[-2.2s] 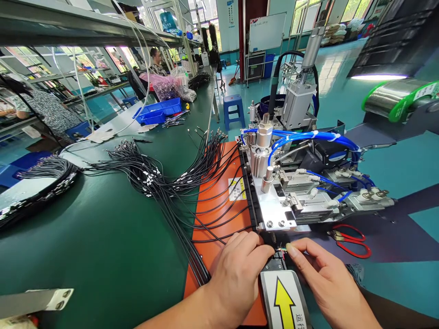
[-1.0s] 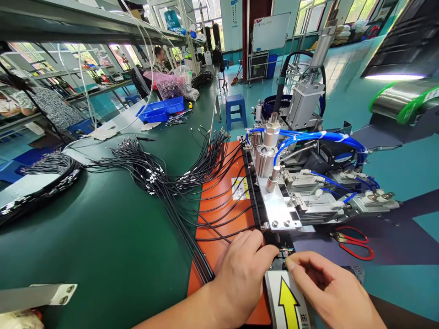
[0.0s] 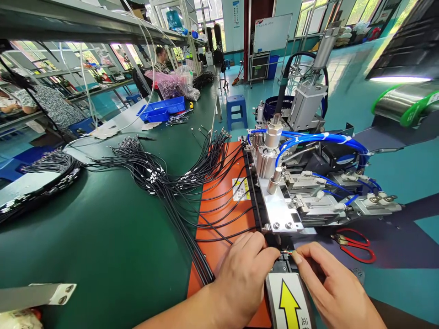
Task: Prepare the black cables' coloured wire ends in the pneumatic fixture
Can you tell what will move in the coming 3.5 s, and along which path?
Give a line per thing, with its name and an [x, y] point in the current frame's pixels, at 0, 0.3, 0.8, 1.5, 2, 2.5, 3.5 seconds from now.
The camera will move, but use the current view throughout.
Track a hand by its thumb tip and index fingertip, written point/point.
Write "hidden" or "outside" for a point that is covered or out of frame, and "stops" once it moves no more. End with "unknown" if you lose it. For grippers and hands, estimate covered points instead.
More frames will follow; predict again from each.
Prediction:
left hand: [274, 260]/[279, 262] [273, 259]/[279, 261] [273, 259]/[280, 260] [276, 267]/[290, 255] [273, 268]/[291, 254] [272, 263]/[291, 253] [263, 258]/[269, 262]
right hand: [295, 258]/[296, 268] [300, 258]/[295, 249] [294, 251]/[292, 253] [293, 251]/[288, 257] [292, 250]/[291, 261] [295, 247]/[291, 255] [291, 245]/[290, 260]

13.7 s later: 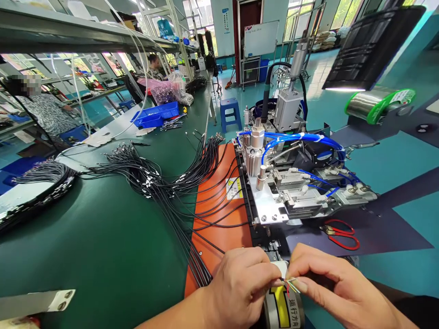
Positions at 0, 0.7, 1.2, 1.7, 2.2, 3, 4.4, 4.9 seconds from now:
left hand: [276, 281]/[278, 286] [272, 272]/[273, 277] [272, 272]/[271, 276] [272, 270]/[271, 276] [273, 268]/[273, 270] [262, 253]/[272, 248] stops
right hand: [293, 280]/[289, 294] [293, 272]/[286, 260] [290, 268]/[285, 264] [288, 269]/[283, 263] [285, 258]/[285, 271] [281, 242]/[281, 251] stops

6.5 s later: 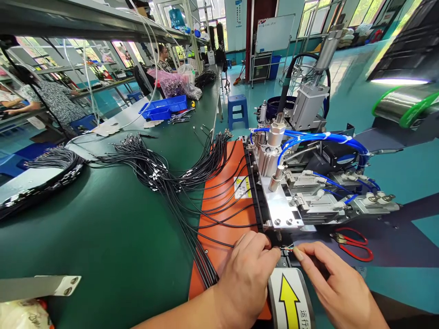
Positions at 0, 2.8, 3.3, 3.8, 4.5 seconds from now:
black cable with coloured wire ends: [219, 241] [226, 228] stops
left hand: [275, 258]/[281, 257] [279, 262]/[284, 263] [279, 260]/[281, 265] [279, 264]/[282, 267] [280, 265]/[283, 268]

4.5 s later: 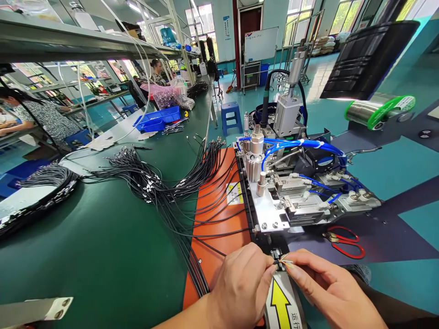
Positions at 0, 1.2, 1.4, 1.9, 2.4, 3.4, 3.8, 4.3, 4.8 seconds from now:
left hand: [269, 269]/[272, 272] [271, 272]/[273, 275] [271, 272]/[274, 275] [273, 272]/[273, 275] [264, 263]/[277, 254] [262, 263]/[275, 256] [262, 263]/[274, 256] [263, 264]/[275, 256] [266, 265]/[277, 255]
right hand: [287, 268]/[277, 266] [295, 267]/[290, 263] [292, 264]/[287, 264] [289, 259]/[286, 267] [288, 252]/[286, 256] [284, 252]/[280, 252] [285, 254]/[282, 254] [284, 252]/[281, 252] [286, 253]/[284, 255]

